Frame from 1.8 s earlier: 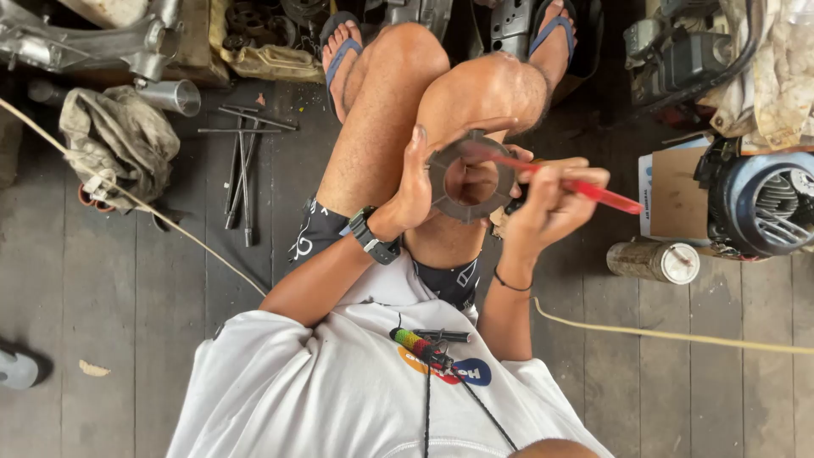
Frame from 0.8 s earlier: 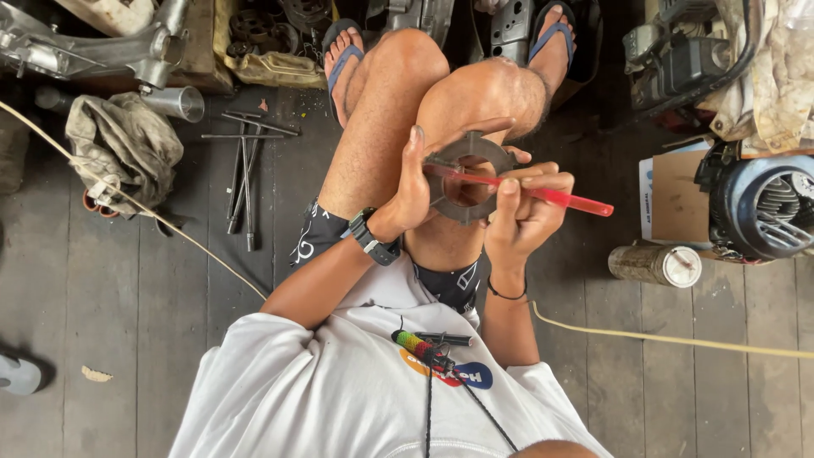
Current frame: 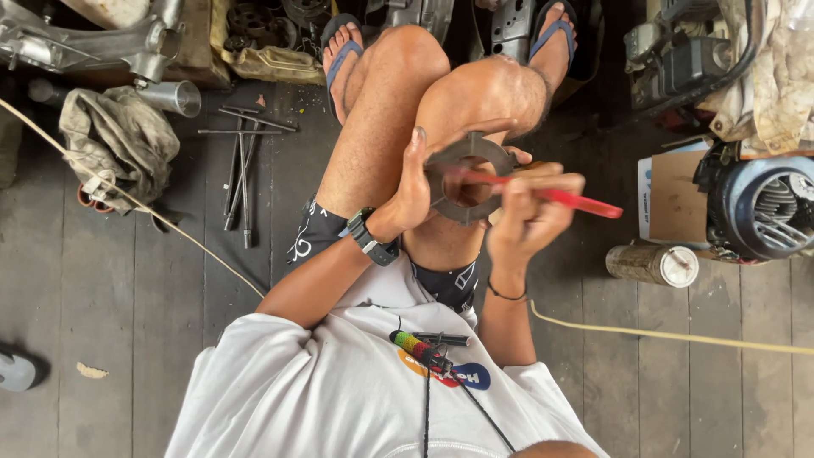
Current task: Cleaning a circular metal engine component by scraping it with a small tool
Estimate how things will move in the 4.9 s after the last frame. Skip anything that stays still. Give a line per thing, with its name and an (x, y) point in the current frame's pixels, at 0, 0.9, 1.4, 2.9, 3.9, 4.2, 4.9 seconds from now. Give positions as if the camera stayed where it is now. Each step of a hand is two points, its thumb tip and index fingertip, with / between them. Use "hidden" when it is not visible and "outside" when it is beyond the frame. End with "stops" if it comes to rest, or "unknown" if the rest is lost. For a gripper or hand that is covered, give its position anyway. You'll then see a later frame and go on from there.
red toothbrush: (534, 192) (518, 192) (536, 190) (531, 191) (552, 179) (547, 185) (529, 192)
left hand: (413, 127)/(506, 122) (428, 133)/(504, 108) (418, 127)/(503, 118) stops
right hand: (519, 177)/(521, 189) (510, 179)/(519, 193) (522, 168)/(516, 186) (518, 174)/(517, 189) (550, 166)/(542, 176) (545, 167)/(535, 183) (517, 175)/(518, 193)

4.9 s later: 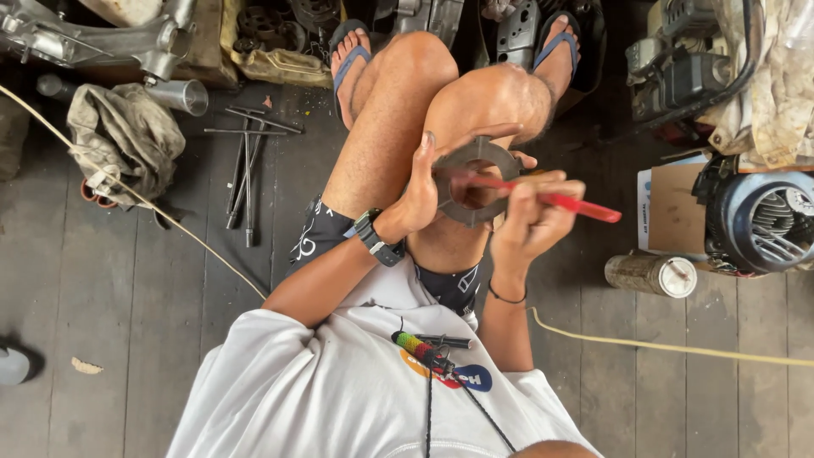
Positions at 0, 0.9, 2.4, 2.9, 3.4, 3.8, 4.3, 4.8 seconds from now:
red toothbrush: (537, 196) (546, 186) (553, 192) (552, 195) (546, 194) (525, 199) (556, 191) (530, 195)
left hand: (434, 131)/(511, 126) (427, 136)/(503, 127) (409, 141)/(478, 162) (432, 133)/(526, 167) (428, 130)/(508, 155) (426, 146)/(498, 132) (433, 131)/(510, 131) (440, 141)/(508, 124)
right hand: (525, 179)/(526, 197) (543, 170)/(543, 185) (550, 177)/(538, 192) (550, 175)/(530, 191) (541, 176)/(535, 191) (520, 181)/(515, 196) (556, 176)/(540, 187) (527, 181)/(521, 194)

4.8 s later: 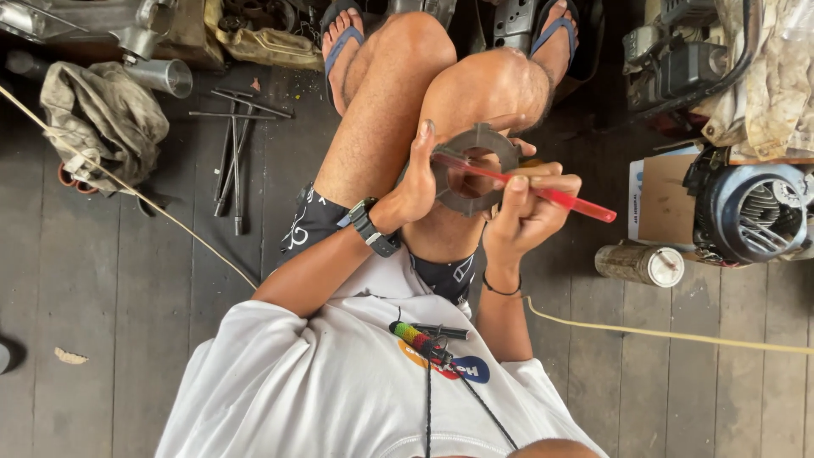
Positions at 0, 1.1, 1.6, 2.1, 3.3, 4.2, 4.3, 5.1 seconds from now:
red toothbrush: (527, 187) (551, 189) (559, 185) (527, 185) (536, 189) (559, 180) (549, 189) (567, 176)
left hand: (437, 132)/(505, 115) (445, 131)/(509, 117) (428, 129)/(519, 127) (422, 120)/(510, 120) (425, 129)/(501, 121) (425, 132)/(502, 125) (435, 130)/(508, 121) (441, 125)/(517, 136)
right hand: (524, 172)/(518, 186) (549, 171)/(543, 190) (555, 166)/(542, 183) (523, 171)/(525, 185) (532, 168)/(524, 184) (559, 165)/(542, 177) (536, 169)/(530, 185) (570, 164)/(557, 179)

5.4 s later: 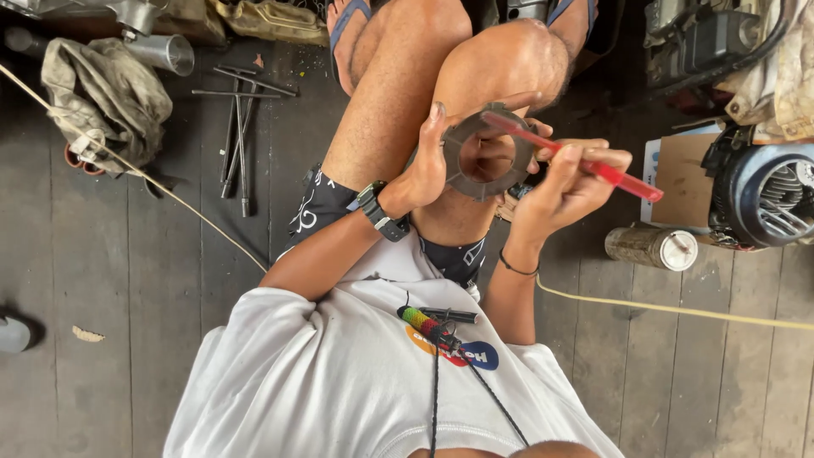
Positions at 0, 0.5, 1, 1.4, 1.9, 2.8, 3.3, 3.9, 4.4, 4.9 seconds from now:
dark metal ring with tabs: (487, 153) (482, 154) (480, 160) (485, 156) (478, 153) (478, 153) (481, 148) (486, 155) (504, 169) (513, 181)
red toothbrush: (574, 156) (570, 154) (555, 163) (657, 159) (524, 183) (578, 194) (663, 195) (595, 149) (576, 148) (561, 148)
left hand: (433, 103)/(518, 95) (439, 104)/(506, 143) (423, 113)/(497, 153) (433, 113)/(495, 125) (415, 117)/(479, 114) (415, 114)/(479, 138) (429, 121)/(468, 123) (451, 121)/(519, 119) (473, 128)/(543, 137) (486, 140)/(553, 146)
right hand: (578, 143)/(562, 157) (572, 140)/(554, 146) (555, 144)/(539, 160) (680, 166)/(671, 160) (534, 168)/(526, 175) (604, 190)/(581, 194) (670, 194)/(694, 188) (591, 136)/(602, 140) unknown

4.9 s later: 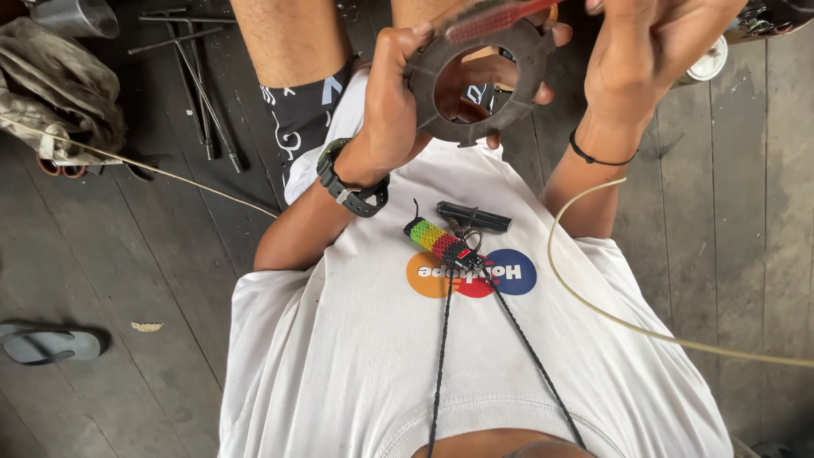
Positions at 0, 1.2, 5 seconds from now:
dark metal ring with tabs: (477, 78) (464, 68) (626, 62)
red toothbrush: (541, 5) outside hidden
left hand: (418, 30)/(525, 6) (405, 19)/outside (562, 41)/(573, 73)

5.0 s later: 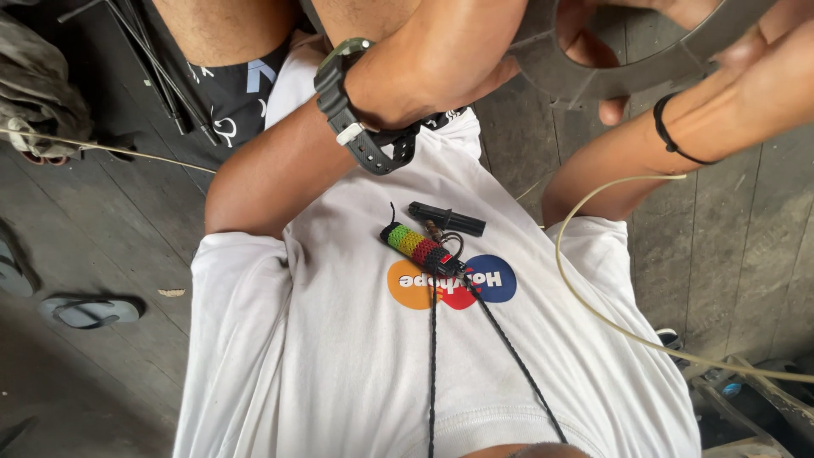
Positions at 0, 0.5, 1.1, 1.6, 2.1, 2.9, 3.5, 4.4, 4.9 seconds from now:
dark metal ring with tabs: (636, 10) (638, 17) (526, 31) (411, 84) (378, 112) (391, 126) (390, 128) (415, 107) (438, 93)
red toothbrush: hidden hidden outside (593, 2) (588, 14) (603, 6) (640, 4) (602, 8) outside
left hand: outside/(564, 29) (535, 37)/(546, 9) outside (319, 21)/outside (314, 57)/(455, 6) (317, 55)/(451, 27) (350, 81)/(463, 35) (337, 48)/(461, 8) (354, 35)/outside

